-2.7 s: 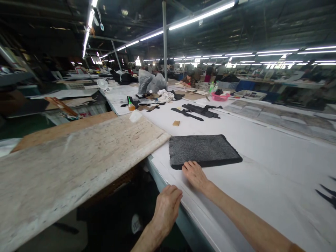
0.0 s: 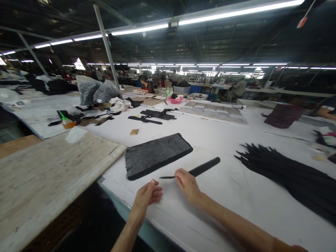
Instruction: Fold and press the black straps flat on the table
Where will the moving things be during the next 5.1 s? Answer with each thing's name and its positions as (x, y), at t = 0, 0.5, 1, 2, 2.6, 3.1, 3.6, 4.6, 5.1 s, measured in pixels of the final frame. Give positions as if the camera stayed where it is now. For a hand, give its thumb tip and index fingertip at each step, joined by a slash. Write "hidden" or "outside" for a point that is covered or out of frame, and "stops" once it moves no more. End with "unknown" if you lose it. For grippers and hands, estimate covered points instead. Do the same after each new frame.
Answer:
black fabric strap: (196, 171) (184, 182) (183, 184) (182, 184) (181, 186) (173, 189) (172, 189) (150, 218) (143, 223)
left hand: (156, 180)/(158, 185) (147, 207)/(154, 194) (143, 206)/(151, 200) (143, 217)/(151, 208) (127, 218)/(135, 213) (134, 214)/(135, 226) (132, 219)/(131, 232) (117, 249)/outside (137, 220)/(139, 230)
right hand: (177, 176)/(175, 180) (166, 195)/(163, 198) (159, 196)/(157, 200) (159, 202)/(155, 202) (160, 202)/(153, 202) (149, 210)/(145, 210) (156, 204)/(153, 205) (148, 214)/(149, 216) (148, 214)/(148, 216)

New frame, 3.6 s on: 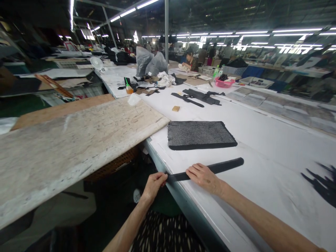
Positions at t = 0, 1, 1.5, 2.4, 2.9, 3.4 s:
black fabric strap: (209, 169) (180, 181) (178, 182) (165, 189) (162, 190) (160, 193)
left hand: (170, 175)/(167, 183) (153, 187)/(150, 192) (174, 178)/(173, 184) (164, 187)/(162, 193) (162, 187)/(159, 193) (158, 192)/(154, 199)
right hand: (191, 173)/(187, 174) (183, 178)/(182, 179) (182, 178)/(182, 179) (186, 181)/(184, 181) (187, 181)/(184, 180) (199, 176)/(195, 176)

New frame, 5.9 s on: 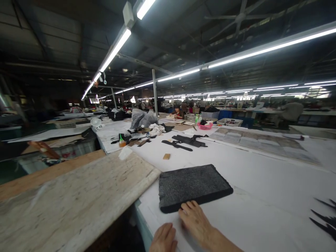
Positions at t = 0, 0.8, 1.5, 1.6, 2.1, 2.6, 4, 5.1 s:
black fabric strap: (198, 200) (198, 200) (200, 210) (200, 210) (200, 210) (200, 210) (204, 210) (290, 212)
left hand: (171, 240)/(175, 231) (176, 236)/(183, 233) (174, 234)/(178, 222) (173, 235)/(179, 223) (176, 234)/(180, 227) (177, 235)/(181, 225) (169, 231)/(173, 218) (175, 224)/(175, 214)
right hand: (183, 216)/(181, 215) (184, 216)/(180, 221) (182, 212)/(181, 219) (182, 211)/(182, 218) (183, 211)/(182, 219) (186, 219)/(184, 221) (182, 206)/(179, 211) unknown

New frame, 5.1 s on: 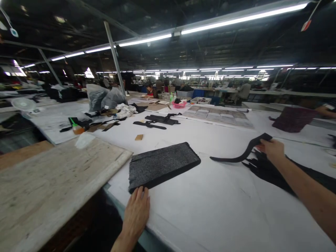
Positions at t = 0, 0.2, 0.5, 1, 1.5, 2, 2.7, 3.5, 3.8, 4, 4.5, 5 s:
black fabric strap: (228, 163) (239, 160) (210, 175) (189, 192) (188, 193) (186, 194) (186, 192) (183, 198) (178, 199) (178, 202) (180, 201) (166, 222)
left hand: (146, 197)/(146, 188) (146, 197)/(148, 189) (167, 196)/(170, 200) (155, 221)/(158, 204) (146, 220)/(154, 210) (142, 217)/(150, 217) (145, 226)/(151, 220) (133, 225)/(138, 229) (139, 223)/(139, 234) (138, 227)/(137, 239) (135, 233)/(135, 243) (126, 250)/outside

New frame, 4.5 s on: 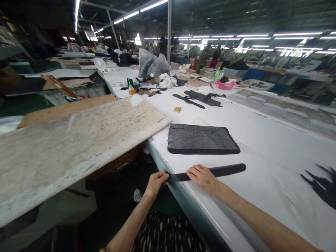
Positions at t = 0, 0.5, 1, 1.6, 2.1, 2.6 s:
black fabric strap: (210, 172) (192, 181) (179, 184) (179, 183) (173, 186) (159, 193)
left hand: (169, 176)/(167, 181) (159, 182)/(157, 188) (152, 191)/(148, 197) (179, 182)/(177, 188) (173, 184)/(172, 190) (158, 191)/(156, 199)
right hand: (191, 174)/(188, 174) (201, 178)/(195, 177) (184, 181)/(183, 183) (186, 180)/(185, 181) (198, 177)/(194, 178) (190, 181)/(189, 182)

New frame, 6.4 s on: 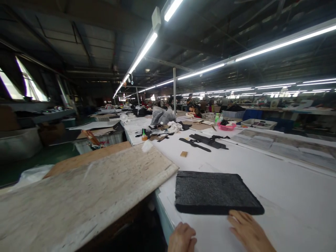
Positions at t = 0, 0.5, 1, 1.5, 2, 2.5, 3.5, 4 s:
black fabric strap: (219, 209) (219, 209) (221, 206) (223, 204) (296, 199) (289, 213) outside outside
left hand: (189, 240)/(194, 238) (192, 239)/(192, 240) (196, 225)/(203, 224) (189, 218)/(193, 211) (188, 214)/(196, 207) (191, 215)/(200, 209) (204, 233)/(206, 223) (193, 243)/(202, 236)
right hand: (237, 224)/(230, 221) (201, 212)/(194, 213) (199, 201)/(199, 209) (204, 193)/(202, 197) (331, 194)/outside unknown

